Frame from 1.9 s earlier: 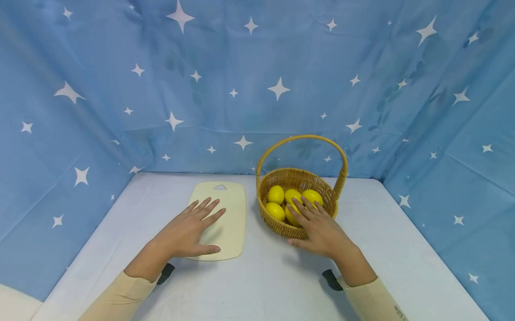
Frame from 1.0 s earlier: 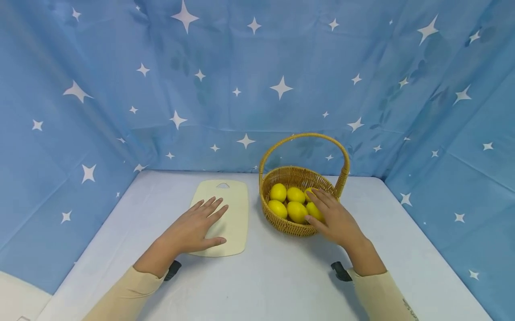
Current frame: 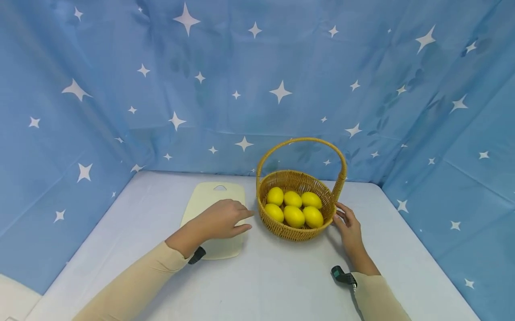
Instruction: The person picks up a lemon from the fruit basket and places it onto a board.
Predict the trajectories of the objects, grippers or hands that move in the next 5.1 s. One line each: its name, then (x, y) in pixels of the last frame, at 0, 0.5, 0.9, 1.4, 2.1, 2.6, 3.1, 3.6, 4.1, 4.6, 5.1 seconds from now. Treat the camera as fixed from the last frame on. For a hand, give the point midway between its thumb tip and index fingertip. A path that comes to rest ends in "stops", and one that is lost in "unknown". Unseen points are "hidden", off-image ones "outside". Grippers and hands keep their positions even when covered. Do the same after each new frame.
yellow lemon: (274, 213) (274, 213) (274, 213) (280, 215) (282, 208) (265, 201) (244, 199) (237, 193) (237, 194) (237, 195) (238, 191)
left hand: (256, 223) (284, 216) (289, 215) (287, 215) (291, 212) (273, 206) (250, 203) (245, 196) stops

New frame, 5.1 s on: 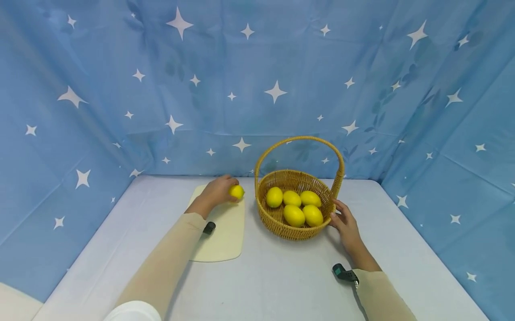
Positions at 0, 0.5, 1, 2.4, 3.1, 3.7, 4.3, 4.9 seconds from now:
left hand: (242, 194) (242, 194) (242, 194) (256, 207) (292, 212) (301, 217) stops

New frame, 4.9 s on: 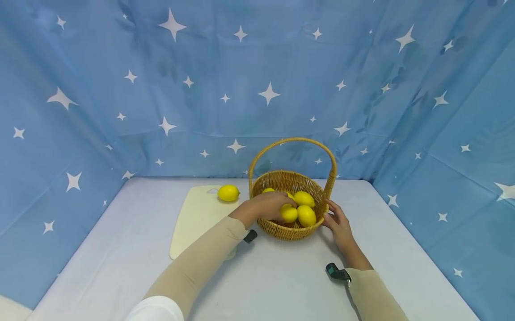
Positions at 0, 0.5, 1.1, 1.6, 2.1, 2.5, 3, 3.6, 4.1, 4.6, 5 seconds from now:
yellow lemon: (289, 213) (284, 207) (264, 204) (237, 202) (219, 199) (208, 197) (200, 195) stops
left hand: (295, 215) (290, 210) (269, 209) (241, 205) (225, 202) (213, 200) (205, 197) (201, 196) stops

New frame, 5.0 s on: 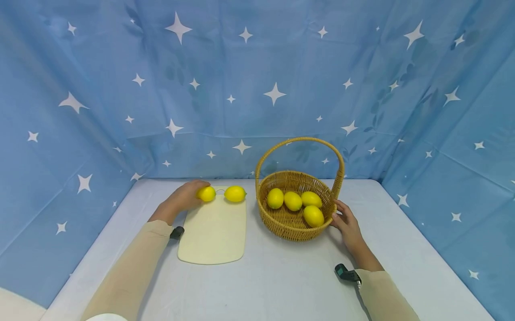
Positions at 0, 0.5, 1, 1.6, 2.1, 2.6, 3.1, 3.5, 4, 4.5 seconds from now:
left hand: (209, 194) (210, 194) (210, 194) (209, 192) (233, 204) (259, 209) (283, 214) (300, 211) (314, 215) (322, 216)

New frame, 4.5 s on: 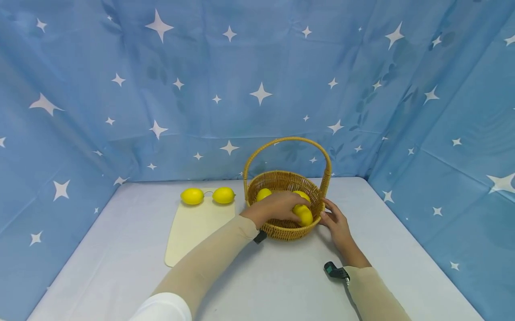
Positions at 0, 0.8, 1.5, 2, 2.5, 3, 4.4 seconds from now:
yellow lemon: (303, 215) (302, 218) (293, 211) (279, 206) (261, 213) (238, 220) (223, 215)
left hand: (311, 215) (309, 218) (299, 213) (285, 209) (266, 215) (245, 222) (228, 215)

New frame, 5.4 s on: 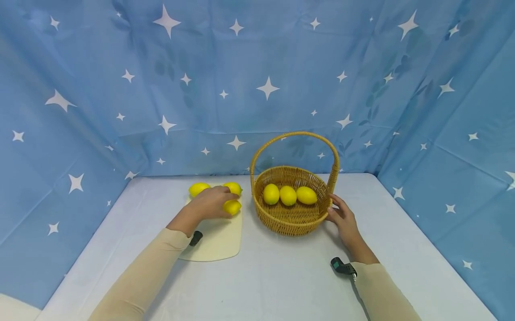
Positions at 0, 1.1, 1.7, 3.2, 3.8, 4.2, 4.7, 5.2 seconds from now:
yellow lemon: (307, 195) (307, 195) (307, 195) (307, 195) (312, 199) (311, 199) (313, 206) (313, 209)
left hand: (238, 209) (237, 211) (239, 208) (314, 203) (324, 201) (322, 203) (321, 205) (321, 211)

